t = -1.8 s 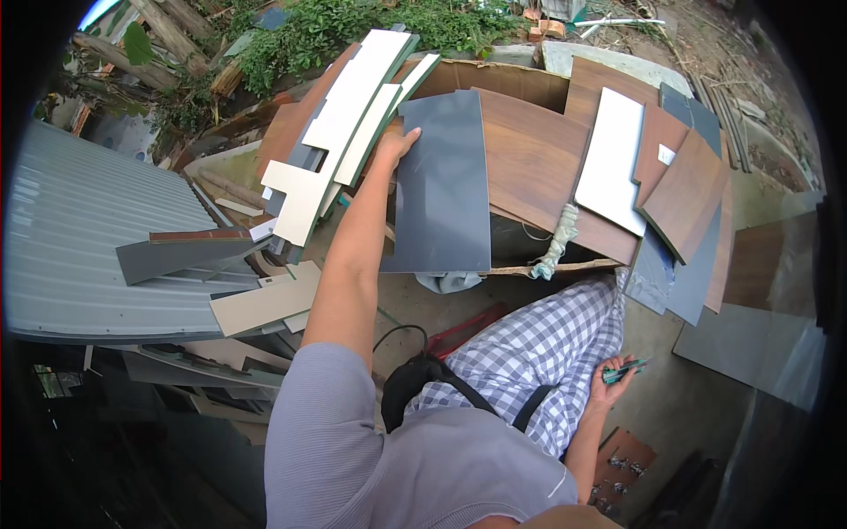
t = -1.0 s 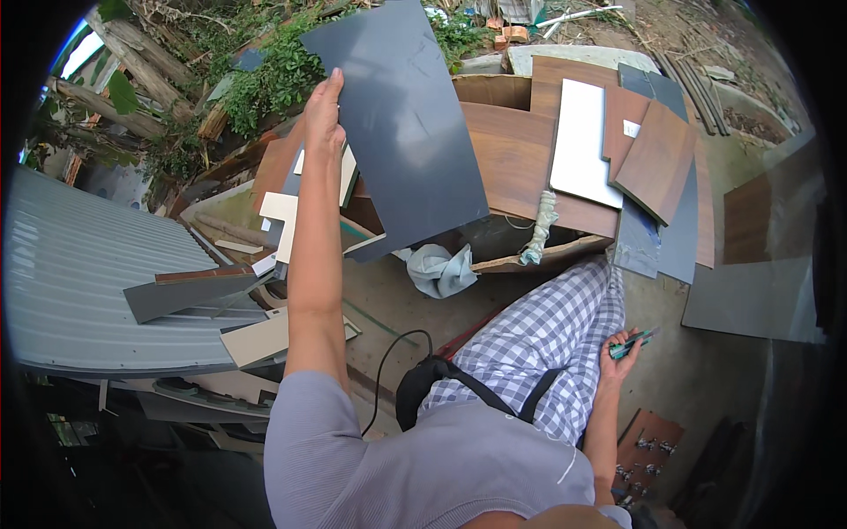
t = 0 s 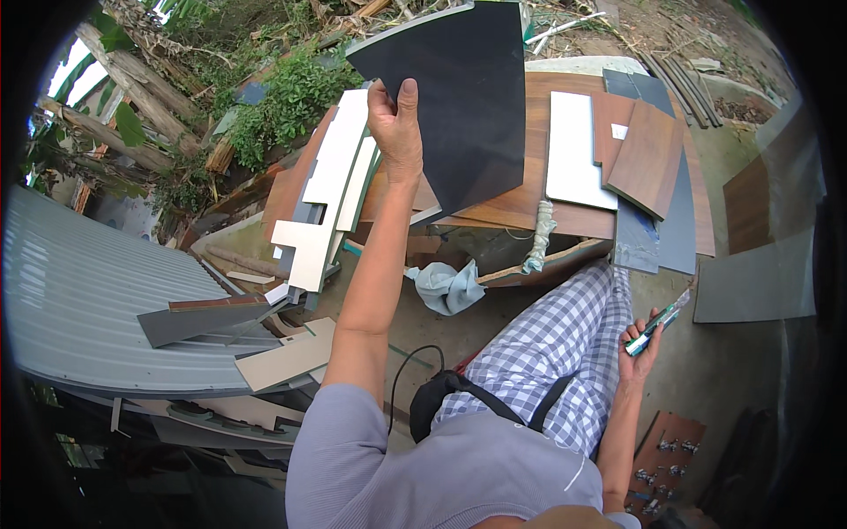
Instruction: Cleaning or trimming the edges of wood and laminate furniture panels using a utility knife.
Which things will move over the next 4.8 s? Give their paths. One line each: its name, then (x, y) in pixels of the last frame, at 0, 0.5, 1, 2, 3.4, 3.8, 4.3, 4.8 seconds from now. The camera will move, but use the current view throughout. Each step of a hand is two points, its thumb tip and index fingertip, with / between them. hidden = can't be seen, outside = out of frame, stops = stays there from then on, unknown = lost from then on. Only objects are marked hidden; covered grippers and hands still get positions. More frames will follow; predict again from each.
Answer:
dark gray glossy laminate panel: (466, 108) (438, 120) (437, 114) (441, 119) (447, 117) (444, 116) (449, 118) (451, 120)
green and black utility knife: (656, 325) (646, 317) (611, 245) (532, 115) (534, 191) (535, 204) (540, 163) (529, 124)
left hand: (408, 80)/(406, 86) (283, 96)/(325, 52) (371, 57)/(359, 59) (365, 94)/(352, 93) (356, 92)/(344, 93) (357, 93)/(344, 93) (361, 96)/(345, 98) (364, 99)/(351, 99)
right hand: (661, 326)/(655, 308) (650, 319)/(642, 302) (601, 263)/(616, 233) (534, 162)/(535, 109) (534, 210)/(536, 184) (533, 219)/(536, 201) (547, 183)/(543, 165) (546, 156)/(535, 120)

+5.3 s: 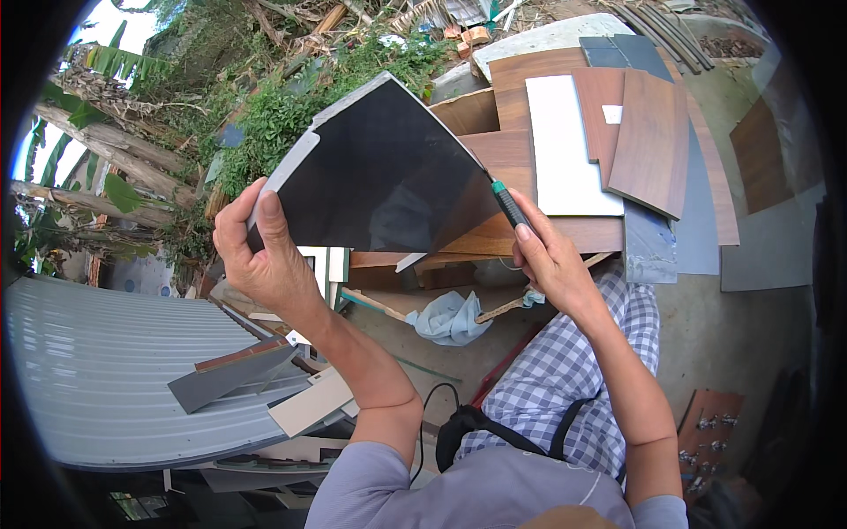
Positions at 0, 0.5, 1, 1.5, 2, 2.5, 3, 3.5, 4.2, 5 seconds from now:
green and black utility knife: (508, 205) (527, 224) (528, 224) (513, 156) (486, 180) (505, 195) (504, 201) (510, 207) (518, 215) (526, 221)
left hand: (266, 188)/(261, 185) (265, 197)/(258, 193) (267, 199)/(260, 195) (277, 197)/(266, 195) (281, 201)/(269, 196) (281, 200)/(270, 195) (277, 204)/(266, 199) stops
right hand: (518, 226)/(512, 196) (531, 234)/(530, 219) (535, 230)/(533, 218) (534, 195)/(520, 149) (508, 234)/(494, 166) (522, 227)/(512, 179) (522, 241)/(512, 188) (524, 236)/(515, 196) (529, 235)/(522, 207) (532, 233)/(528, 215)

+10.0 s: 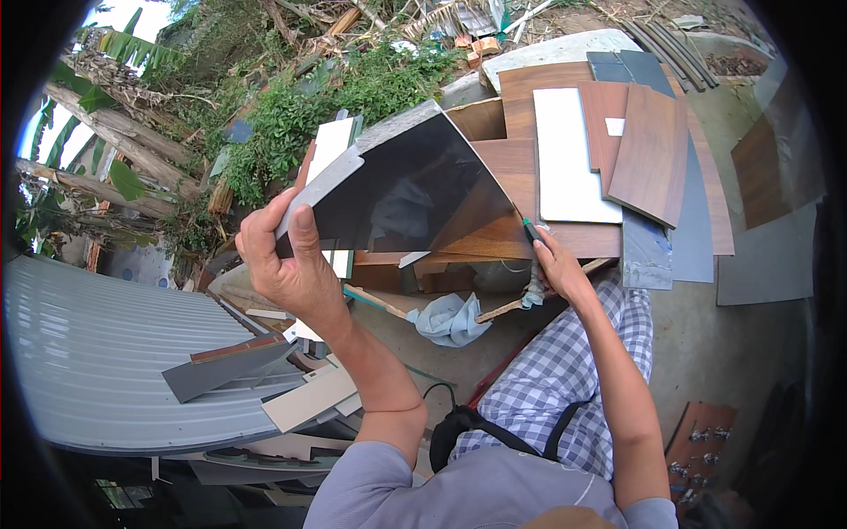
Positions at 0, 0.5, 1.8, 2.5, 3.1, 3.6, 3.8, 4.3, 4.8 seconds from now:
green and black utility knife: (532, 230) (532, 230) (532, 229) (534, 228) (540, 223) (509, 213) (510, 213) (516, 215) (531, 229)
right hand: (536, 244)/(538, 230) (536, 244)/(538, 230) (537, 246)/(537, 231) (538, 244)/(538, 230) (543, 237)/(543, 220) (527, 265)/(515, 205) (525, 270)/(513, 206) (526, 244)/(521, 212) (535, 241)/(536, 228)

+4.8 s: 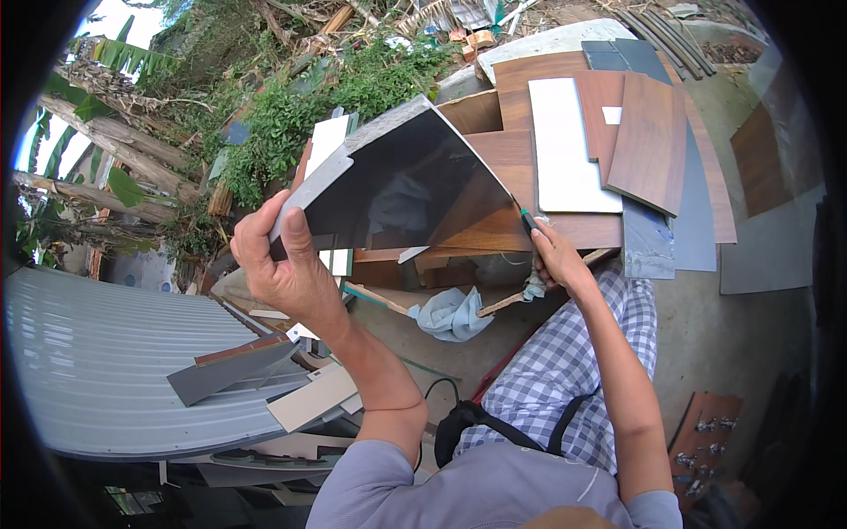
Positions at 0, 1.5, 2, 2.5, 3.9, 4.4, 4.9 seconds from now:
dark gray glossy laminate panel: (398, 184) (398, 199) (396, 211) (384, 236) (505, 190) (507, 197) (511, 196)
green and black utility knife: (529, 221) (532, 221) (573, 165) (367, 106) (511, 339) (622, 226) (512, 350)
left hand: (289, 203)/(282, 199) (316, 206)/(292, 202) (336, 221)/(301, 201) (305, 211)/(256, 197) (491, 240)/(453, 211) (495, 246)/(463, 214) (499, 244)/(461, 215)
right hand: (534, 233)/(535, 220) (535, 237)/(537, 220) (572, 200)/(580, 158) (386, 182)/(370, 64) (546, 390)/(503, 353) (631, 280)/(629, 220) (533, 401)/(499, 367)

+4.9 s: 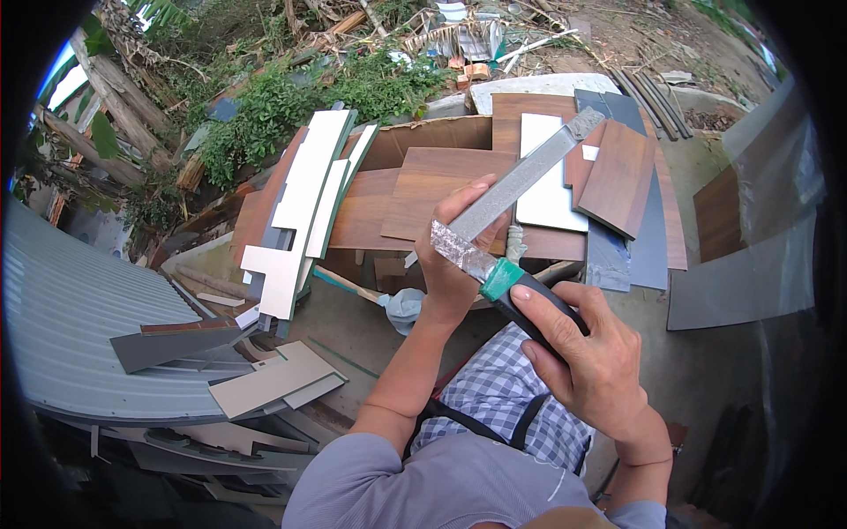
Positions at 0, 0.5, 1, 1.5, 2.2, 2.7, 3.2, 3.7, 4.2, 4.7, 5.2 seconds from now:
dark gray glossy laminate panel: (521, 179) (517, 187) (519, 191) (480, 156) (423, 133) (426, 136) (424, 135) (425, 137) stops
green and black utility knife: (519, 292) (585, 233) (632, 214) (656, 194) (601, 225) (544, 241) (521, 244) (519, 247) stops
left hand: (504, 216)/(481, 186) (505, 219)/(483, 188) (505, 225)/(483, 193) (459, 183)/(436, 158) (355, 101)/(290, 88) (352, 87)/(340, 88) (345, 77)/(349, 88) (359, 82)/(354, 86) (357, 83)/(360, 89) (360, 84)/(364, 91) (364, 87)/(367, 93)
right hand: (527, 351)/(516, 295) (584, 282)/(592, 225) (632, 259)/(641, 202) (653, 232)/(663, 187) (604, 255)/(606, 218) (553, 270)/(554, 229) (532, 272)/(531, 231) (528, 275)/(526, 234) (526, 276)/(526, 237) stops

